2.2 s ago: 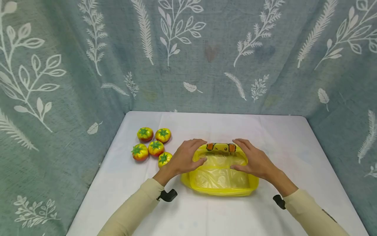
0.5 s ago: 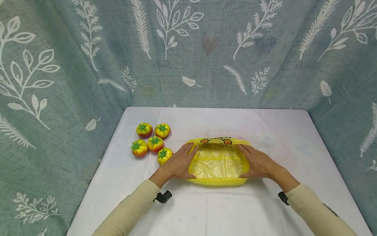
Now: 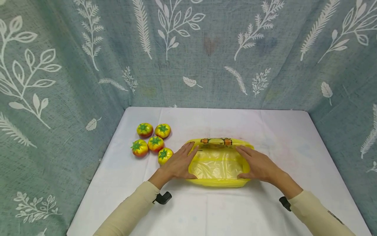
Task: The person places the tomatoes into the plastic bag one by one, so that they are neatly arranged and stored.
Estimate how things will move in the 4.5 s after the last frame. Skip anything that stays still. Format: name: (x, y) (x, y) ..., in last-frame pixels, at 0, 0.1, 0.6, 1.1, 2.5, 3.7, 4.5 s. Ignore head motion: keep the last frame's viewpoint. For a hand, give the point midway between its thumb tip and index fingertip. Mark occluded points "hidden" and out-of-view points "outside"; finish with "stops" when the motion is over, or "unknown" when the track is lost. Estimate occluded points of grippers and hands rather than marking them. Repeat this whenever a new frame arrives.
left hand: (191, 161) (191, 161) (191, 161) (190, 160) (175, 149) (154, 156) (160, 155)

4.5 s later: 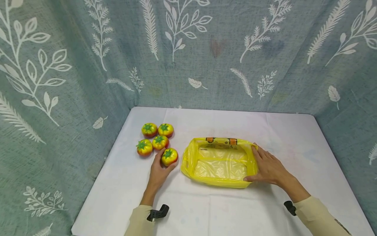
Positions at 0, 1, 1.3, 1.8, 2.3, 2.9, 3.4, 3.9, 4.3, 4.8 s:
yellow-red tomato: (170, 157) (176, 150) (178, 149) (182, 145) (185, 146) (202, 146) (219, 146) (230, 149) (238, 154) (242, 157)
left hand: (164, 155) (171, 148) (173, 146) (177, 142) (181, 143) (198, 143) (215, 144) (227, 147) (234, 153) (237, 155)

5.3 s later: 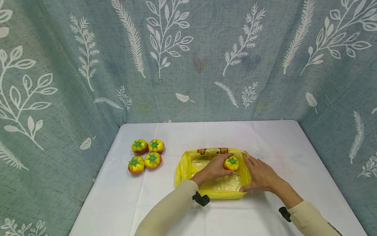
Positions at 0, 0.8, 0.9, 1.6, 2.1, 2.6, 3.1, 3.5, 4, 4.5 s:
left hand: (227, 163) (227, 160) (227, 160) (226, 164) (207, 151) (167, 144) (139, 147) (125, 150) (121, 156) (122, 157)

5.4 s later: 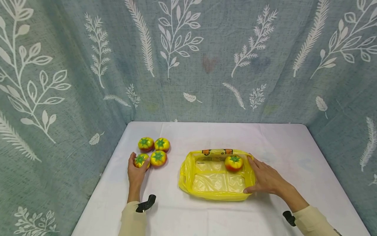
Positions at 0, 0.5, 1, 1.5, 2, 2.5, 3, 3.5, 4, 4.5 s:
yellow-red tomato: (142, 162) (142, 162) (142, 162) (140, 160) (146, 154) (167, 149) (185, 151) (196, 151) (207, 153) (219, 160)
left hand: (134, 155) (137, 157) (137, 157) (134, 155) (140, 150) (163, 146) (181, 148) (191, 148) (203, 150) (215, 158)

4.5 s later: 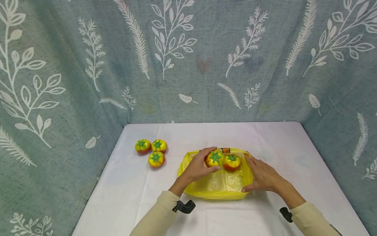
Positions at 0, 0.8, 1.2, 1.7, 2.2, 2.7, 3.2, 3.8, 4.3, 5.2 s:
yellow-red tomato: (215, 159) (229, 170) (231, 173) (235, 175) (237, 177) (239, 180) (240, 181) stops
left hand: (212, 157) (226, 169) (229, 172) (232, 174) (233, 176) (234, 178) (235, 179) stops

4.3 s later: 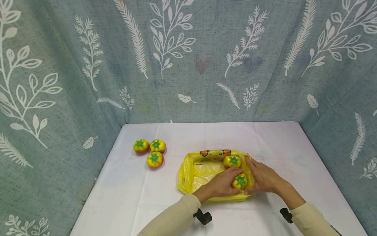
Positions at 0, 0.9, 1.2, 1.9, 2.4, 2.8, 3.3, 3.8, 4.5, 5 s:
left hand: (235, 180) (236, 180) (235, 179) (226, 168) (216, 161) (209, 157) (199, 153) (192, 151) (183, 147) (179, 147)

